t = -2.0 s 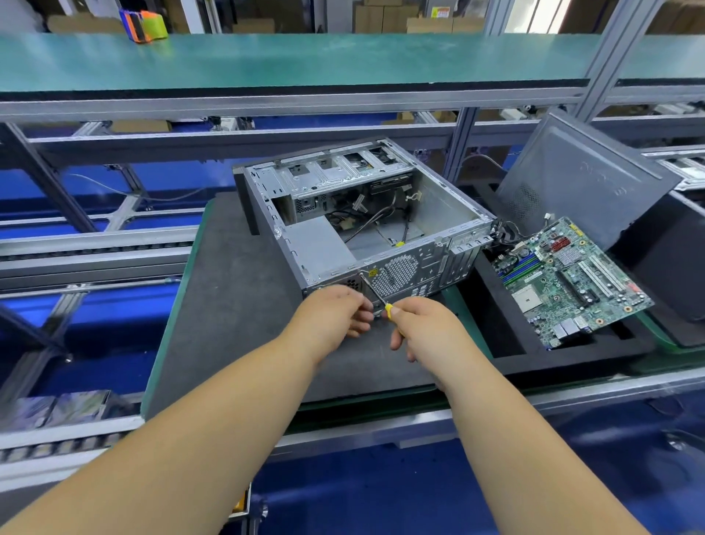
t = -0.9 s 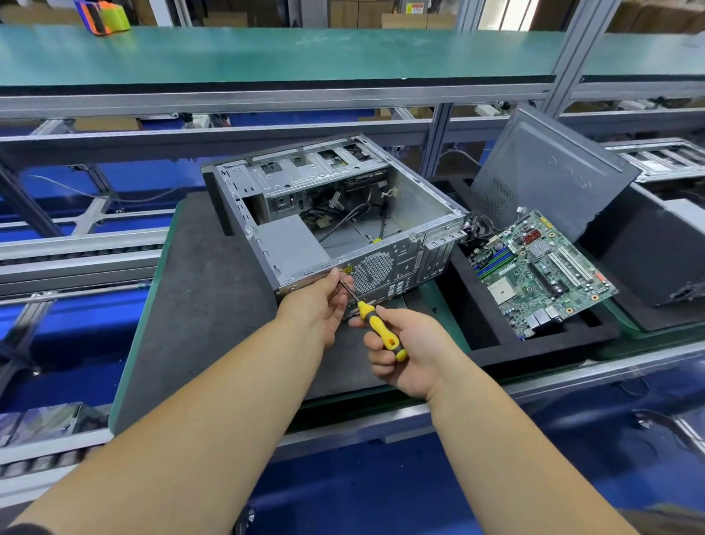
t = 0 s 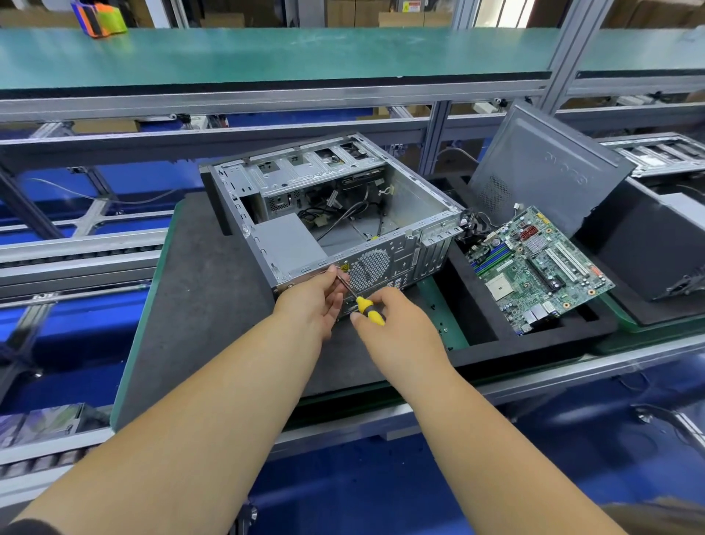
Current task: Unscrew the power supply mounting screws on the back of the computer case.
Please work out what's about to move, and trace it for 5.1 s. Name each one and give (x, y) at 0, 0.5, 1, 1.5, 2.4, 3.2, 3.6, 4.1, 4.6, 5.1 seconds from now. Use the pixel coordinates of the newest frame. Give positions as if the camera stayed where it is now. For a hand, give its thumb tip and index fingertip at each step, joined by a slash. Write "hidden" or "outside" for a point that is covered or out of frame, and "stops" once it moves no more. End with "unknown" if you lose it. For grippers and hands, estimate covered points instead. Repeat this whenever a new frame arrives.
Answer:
yellow and black screwdriver: (368, 309) (363, 313) (365, 303) (364, 311) (365, 304) (428, 293) (455, 294) (473, 299) (410, 283) (335, 321)
left hand: (336, 267)/(345, 271) (330, 273)/(341, 272) (336, 265)/(340, 272) (335, 268)/(340, 271) (337, 265)/(341, 271) (401, 305)/(407, 312) (420, 303)/(430, 313) (394, 263)/(409, 257) (321, 286)/(311, 253) (287, 302)/(288, 262)
right hand: (354, 310)/(365, 308) (365, 307)/(349, 314) (370, 313)/(369, 294) (364, 304)/(341, 314) (359, 307)/(368, 296) (398, 304)/(397, 300) (430, 307)/(436, 305) (461, 308)/(458, 299) (399, 298)/(399, 294) (334, 328)/(330, 328)

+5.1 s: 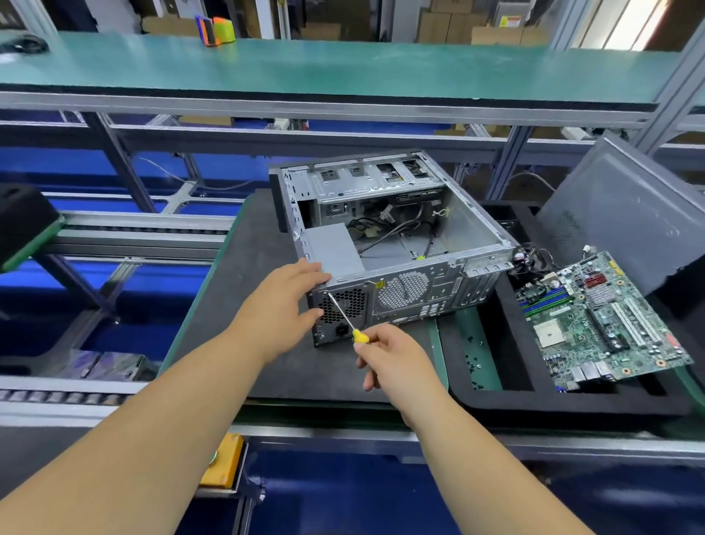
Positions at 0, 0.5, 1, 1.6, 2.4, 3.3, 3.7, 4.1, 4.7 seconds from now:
yellow and black screwdriver: (360, 335) (350, 336) (351, 333) (347, 341) (337, 338) (334, 329) (335, 324) (341, 341) (333, 334)
left hand: (319, 308)/(327, 271) (317, 306)/(327, 272) (324, 297)/(326, 274) (320, 297)/(325, 274) (320, 297)/(324, 275) stops
right hand: (358, 342)/(353, 341) (347, 337)/(339, 343) (350, 333)/(341, 339) (343, 330)/(322, 343) (342, 326)/(323, 347) (337, 327)/(329, 353) (334, 337)/(344, 330) (342, 327)/(318, 334) (330, 329)/(329, 344)

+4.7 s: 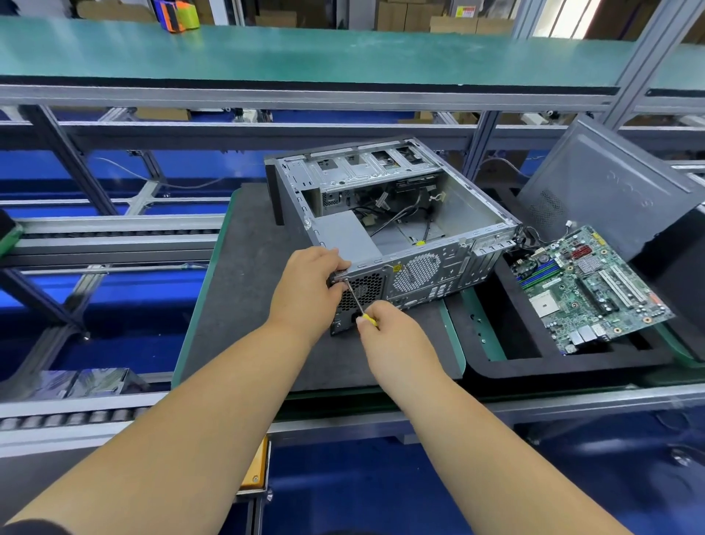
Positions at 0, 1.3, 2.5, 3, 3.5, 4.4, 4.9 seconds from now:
left hand: (339, 282)/(344, 262) (339, 289)/(349, 284) stops
right hand: (364, 315)/(365, 329) (363, 315)/(373, 319) (362, 317)/(371, 319) (372, 319)/(364, 339) (369, 319)/(384, 317) (373, 318)/(382, 342) (365, 322)/(375, 336)

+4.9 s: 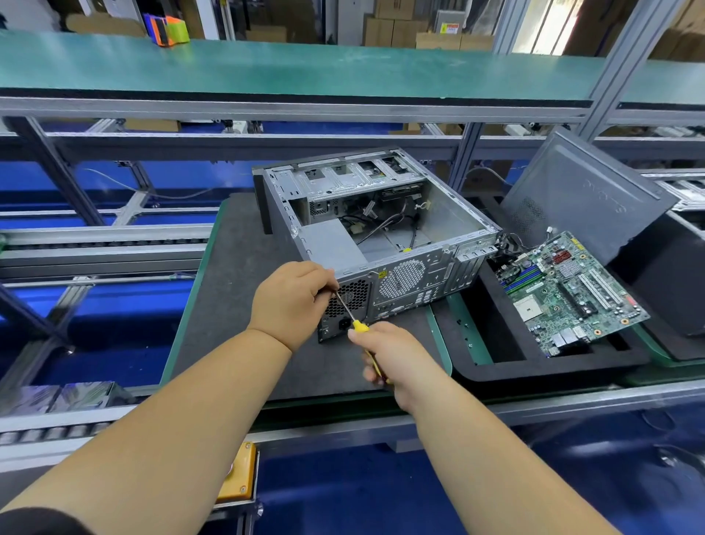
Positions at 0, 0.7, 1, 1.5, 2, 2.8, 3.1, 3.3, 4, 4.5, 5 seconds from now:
yellow and black screwdriver: (360, 329) (359, 326) (359, 327) (358, 330) (360, 328) (356, 327) (354, 329) (356, 339) (353, 331) (356, 344) (353, 332)
left hand: (324, 291)/(331, 291) (323, 293)/(334, 290) (323, 293)/(334, 291) (322, 293)/(335, 290) (325, 292)/(336, 290) (334, 295)/(342, 304) (351, 294)/(351, 303) (348, 294)/(351, 303) (350, 294)/(345, 305) (342, 296)/(346, 304) (334, 283)/(344, 292)
right hand: (350, 327)/(360, 341) (356, 324)/(363, 331) (348, 325)/(356, 342) (359, 323)/(353, 348) (350, 326)/(364, 339) (351, 327)/(351, 345) (343, 329)/(356, 343) (352, 317)/(334, 347) (344, 328)/(358, 336) (345, 324)/(338, 357) (346, 328)/(349, 354)

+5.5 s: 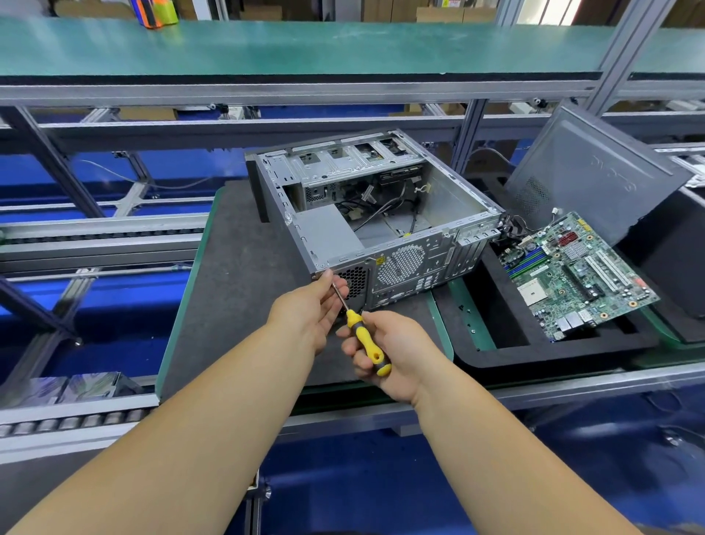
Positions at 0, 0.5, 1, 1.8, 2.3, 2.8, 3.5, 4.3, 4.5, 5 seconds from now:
yellow and black screwdriver: (358, 327) (356, 318) (357, 329) (356, 321) (354, 322) (354, 318) (363, 323) (359, 318) (359, 318) (412, 290)
left hand: (331, 272)/(338, 278) (331, 273)/(339, 278) (331, 271)/(337, 277) (332, 272)/(338, 279) (332, 274)/(338, 279) (329, 277)/(336, 279) (332, 272)/(340, 280) (331, 271)/(337, 279) (332, 272)/(337, 279) (357, 277)/(366, 287)
right hand: (359, 315)/(339, 335) (350, 314)/(358, 325) (349, 311)/(340, 336) (344, 321)/(362, 319) (348, 313)/(352, 335) (346, 318)/(347, 335) (359, 308)/(341, 325) (353, 316)/(361, 304) (354, 318)/(361, 312) (387, 296)/(395, 300)

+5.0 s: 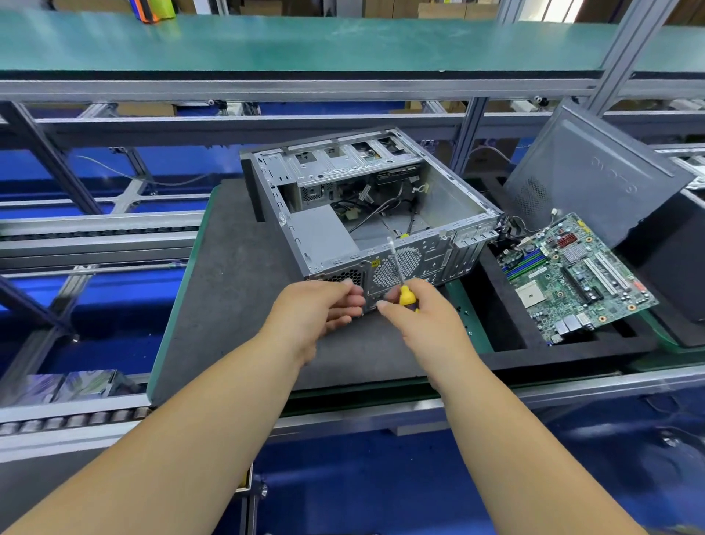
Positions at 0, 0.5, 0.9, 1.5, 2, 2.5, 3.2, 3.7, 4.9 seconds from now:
yellow and black screwdriver: (405, 293) (451, 296) (499, 298) (414, 251) (417, 271) (435, 302) (459, 323) (439, 429) (396, 469)
open grey computer case: (370, 213) (370, 213) (370, 213) (369, 216) (379, 224) (384, 246) (396, 272) stops
left hand: (349, 280)/(359, 290) (419, 292)/(429, 312) (405, 281)/(418, 277) (321, 301)/(314, 253) (284, 327)/(309, 264) (301, 364)/(321, 300) (340, 418)/(350, 345) (317, 449)/(315, 425) (354, 409)/(359, 414)
right hand: (380, 300)/(388, 303) (419, 304)/(426, 306) (485, 306)/(482, 303) (403, 252)/(400, 233) (412, 283)/(406, 252) (448, 322)/(419, 273) (474, 342)/(441, 294) (430, 439)/(439, 442) (394, 456)/(372, 465)

